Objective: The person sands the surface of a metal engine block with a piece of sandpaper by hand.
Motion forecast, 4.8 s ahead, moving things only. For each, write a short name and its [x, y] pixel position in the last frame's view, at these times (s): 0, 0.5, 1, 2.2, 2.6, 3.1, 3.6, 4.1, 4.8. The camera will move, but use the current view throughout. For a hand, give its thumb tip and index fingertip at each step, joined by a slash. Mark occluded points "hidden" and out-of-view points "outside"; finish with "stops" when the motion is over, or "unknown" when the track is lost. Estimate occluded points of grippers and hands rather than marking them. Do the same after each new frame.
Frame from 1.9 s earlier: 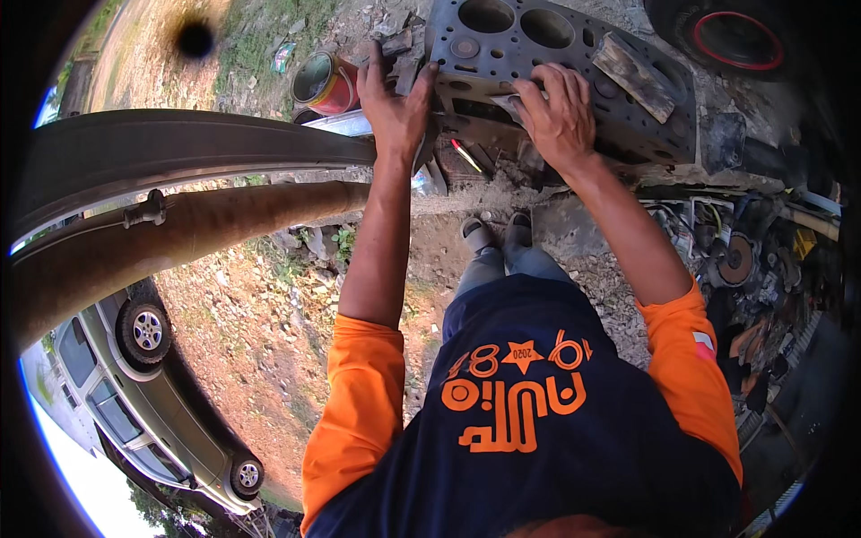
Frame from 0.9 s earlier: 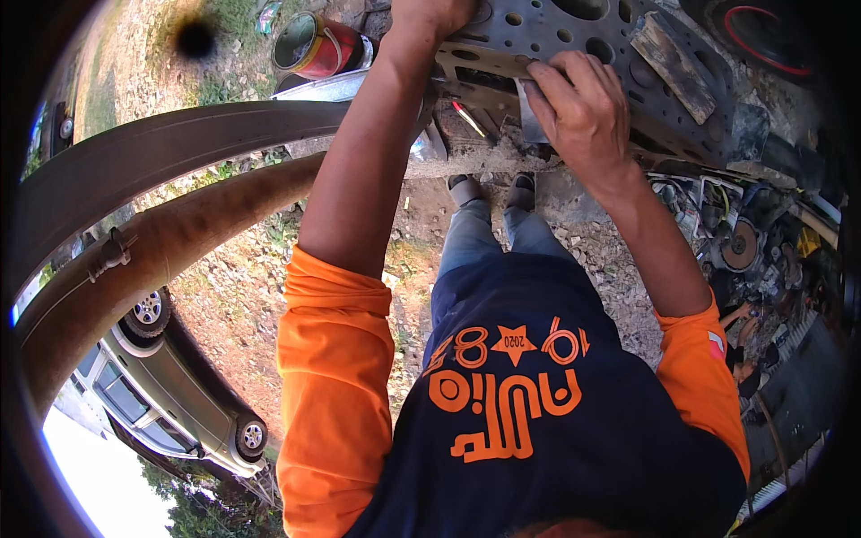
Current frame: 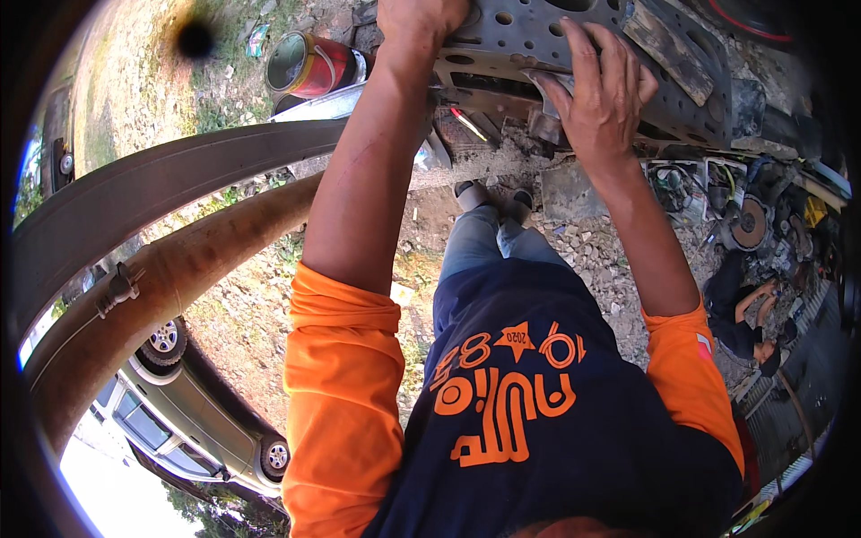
piece of sandpaper with white printed backing: [553, 90] [533, 98] [507, 148] [468, 131] [553, 155] [597, 60] [574, 56] [554, 63] [535, 58]
right hand: [548, 78]/[563, 23] [550, 83]/[553, 79] [565, 79]/[558, 79] [479, 155]/[482, 141] [569, 174]/[578, 159] [583, 99]/[570, 83] [574, 80]/[550, 37] [568, 80]/[567, 7] [550, 69]/outside

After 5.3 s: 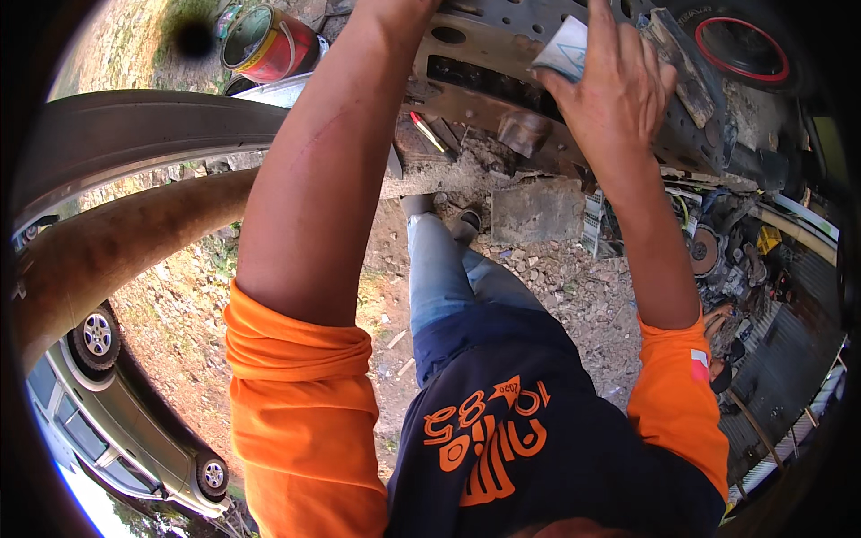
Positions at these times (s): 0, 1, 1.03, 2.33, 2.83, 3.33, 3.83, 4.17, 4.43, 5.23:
piece of sandpaper with white printed backing: [566, 48] [578, 69] [560, 51] [539, 53] [516, 46] [548, 51] [576, 66] [566, 49] [551, 38] [583, 58]
right hand: [553, 68]/outside [566, 89]/[611, 16] [556, 81]/[600, 6] [521, 71]/outside [494, 60]/outside [530, 71]/outside [545, 71]/[598, 11] [537, 64]/[598, 11] [532, 57]/[597, 3] [559, 77]/[602, 36]

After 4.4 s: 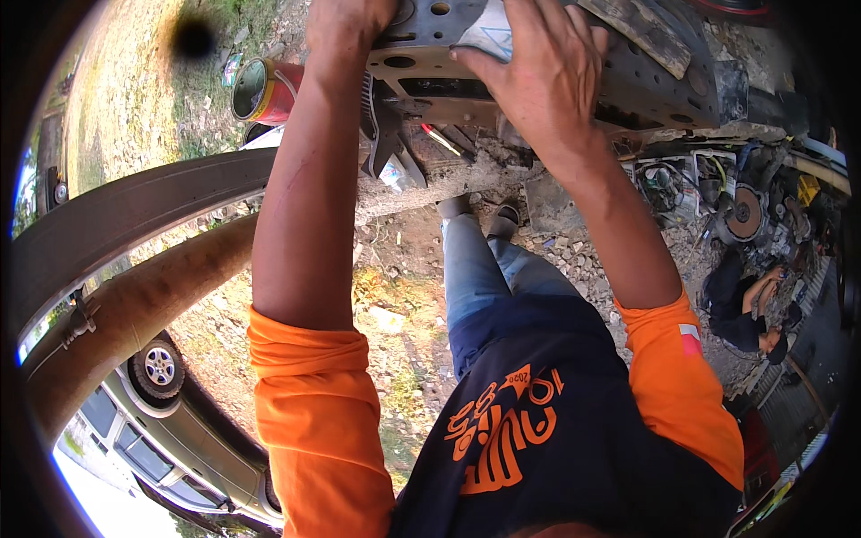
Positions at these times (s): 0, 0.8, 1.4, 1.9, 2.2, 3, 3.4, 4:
piece of sandpaper with white printed backing: [490, 31] [528, 40] [547, 51] [546, 52] [538, 53] [528, 48] [519, 47] [524, 55]
right hand: [482, 53]/outside [514, 64]/[537, 11] [513, 58]/[543, 27] [518, 65]/[549, 36] [515, 64]/[545, 36] [512, 61]/[549, 38] [518, 64]/[547, 42] [523, 69]/[539, 30]

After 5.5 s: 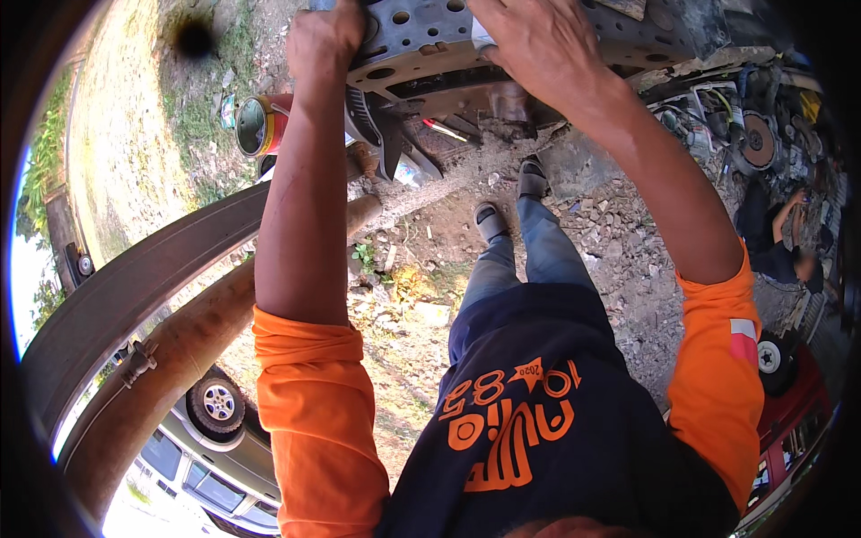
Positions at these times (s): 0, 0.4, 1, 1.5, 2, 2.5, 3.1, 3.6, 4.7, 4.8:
right hand: [493, 28]/[495, 15] [497, 33]/[498, 15] [489, 32]/[493, 18] [491, 33]/[490, 14] [486, 22]/[484, 12] [484, 17]/[482, 7] [487, 20]/[491, 11] [478, 25]/[484, 13] stops

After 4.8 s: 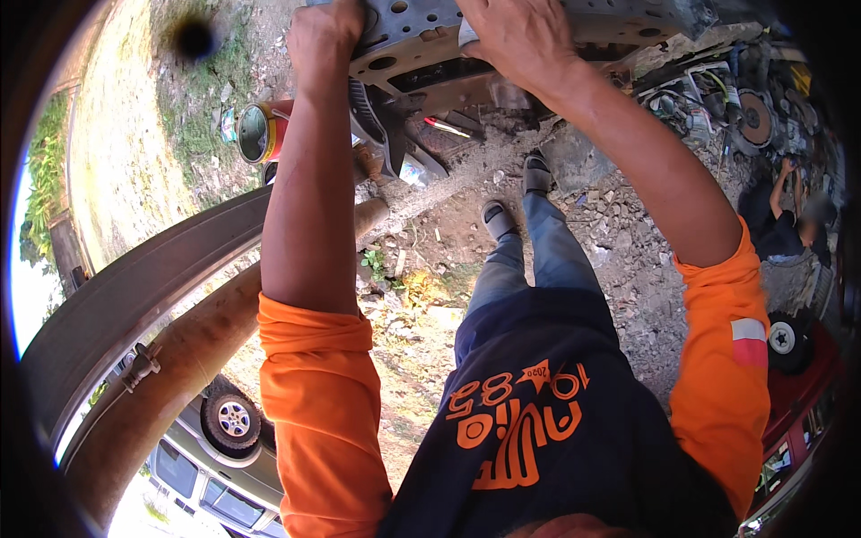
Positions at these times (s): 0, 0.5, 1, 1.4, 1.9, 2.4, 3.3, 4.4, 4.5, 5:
piece of sandpaper with white printed backing: [467, 34] [474, 27] [464, 34] [479, 28] [507, 117] [514, 86] [481, 76] [478, 75] [486, 78] [474, 78]
left hand: outside/[308, 20] outside/[313, 16] outside/[311, 19] outside/[306, 21] outside/[307, 19] outside/[294, 36] outside/[296, 33] outside/[329, 7] outside/[335, 2] outside
right hand: [470, 11]/outside [474, 24]/outside [475, 29]/outside [480, 31]/[487, 0] [503, 91]/[509, 79] [506, 68]/[519, 63] [482, 59]/[501, 53] [479, 50]/[490, 49] [482, 53]/[494, 51] [478, 50]/[487, 49]

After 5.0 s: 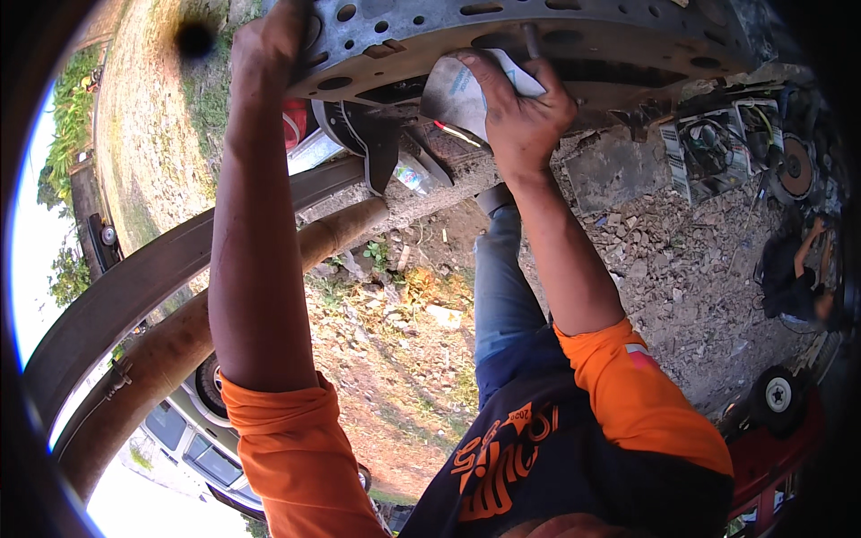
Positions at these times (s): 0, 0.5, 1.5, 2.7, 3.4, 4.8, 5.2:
piece of sandpaper with white printed backing: [465, 94] [468, 96] [464, 91] [484, 96] [487, 98] [464, 90] [456, 91]
right hand: [473, 59]/[487, 57] [473, 58]/[495, 41] [475, 59]/[488, 61] [484, 57]/[498, 55] [486, 61]/[503, 58] [468, 56]/[497, 29] [465, 47]/[479, 42]

